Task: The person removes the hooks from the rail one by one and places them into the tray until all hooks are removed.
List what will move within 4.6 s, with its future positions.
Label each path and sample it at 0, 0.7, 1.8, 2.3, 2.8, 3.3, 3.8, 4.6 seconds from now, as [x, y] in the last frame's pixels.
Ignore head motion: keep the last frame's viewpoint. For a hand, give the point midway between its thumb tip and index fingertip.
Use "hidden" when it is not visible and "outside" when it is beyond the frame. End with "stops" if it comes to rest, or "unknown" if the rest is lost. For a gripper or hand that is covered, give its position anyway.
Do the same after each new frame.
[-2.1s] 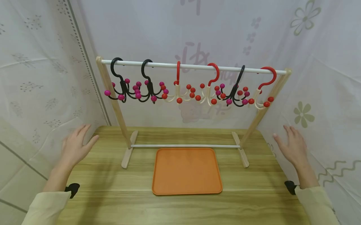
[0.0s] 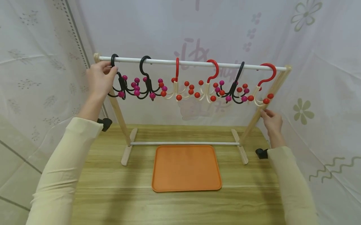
black hook with pink balls: [121, 83] [119, 83] [120, 94] [128, 108] [136, 118] [148, 129] [161, 143] [168, 152]
left hand: [110, 63] [109, 61] [109, 75] [119, 94] [128, 106] [141, 119] [154, 134] [164, 144]

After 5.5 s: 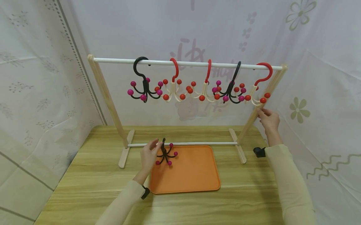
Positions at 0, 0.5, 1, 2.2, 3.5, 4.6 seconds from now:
black hook with pink balls: [146, 86] [146, 86] [146, 86] [145, 86] [138, 79] [140, 107]
left hand: [155, 142] [139, 116] [123, 88] [131, 66] [129, 62] [132, 92]

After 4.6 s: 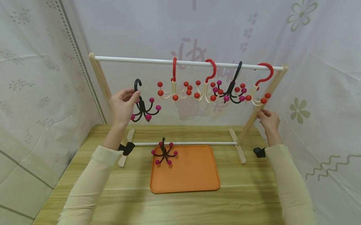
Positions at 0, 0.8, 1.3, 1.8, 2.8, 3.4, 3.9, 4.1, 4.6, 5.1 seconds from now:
black hook with pink balls: [142, 106] [168, 130] [181, 140] [186, 148] [183, 152] stops
left hand: [133, 91] [163, 119] [179, 133] [183, 143] [181, 147] [183, 149] [176, 140] [169, 131] [140, 107] [95, 88]

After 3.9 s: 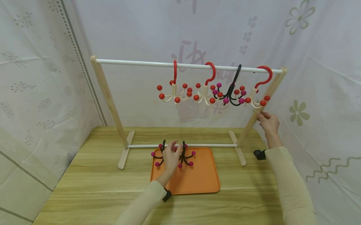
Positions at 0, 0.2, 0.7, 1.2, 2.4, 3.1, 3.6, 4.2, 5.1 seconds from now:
left hand: [176, 142] [169, 132] [140, 109] [96, 90] [104, 101] stops
right hand: [256, 111] [255, 112] [256, 112] [257, 112] [253, 117] [221, 120] [204, 111] [199, 93] [180, 80]

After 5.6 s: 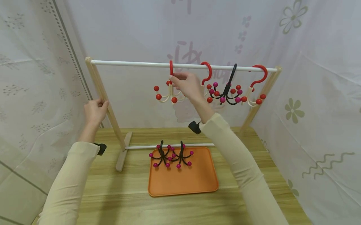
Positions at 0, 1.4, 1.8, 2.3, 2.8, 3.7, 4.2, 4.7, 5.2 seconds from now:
red and cream hook with red balls: [171, 88] [174, 88] [174, 86] [172, 93] [174, 112] [193, 133] [202, 146] [202, 154] [201, 155]
right hand: [166, 76] [168, 74] [171, 72] [169, 80] [173, 101] [192, 128] [200, 141] [201, 150] [199, 153]

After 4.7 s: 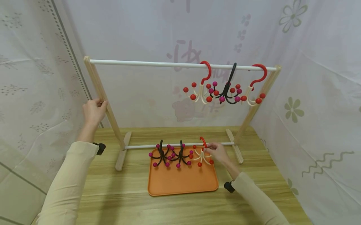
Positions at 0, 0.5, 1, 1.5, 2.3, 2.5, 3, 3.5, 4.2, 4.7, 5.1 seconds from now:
red and cream hook with red balls: [201, 88] [201, 88] [201, 88] [201, 88] [201, 88] [201, 88] [201, 88] [202, 88] [200, 84] [196, 97] [189, 111]
right hand: [201, 149] [199, 152] [199, 153] [206, 140] [218, 89] [214, 82] [205, 75] [203, 73] [202, 70] [196, 87] [190, 102]

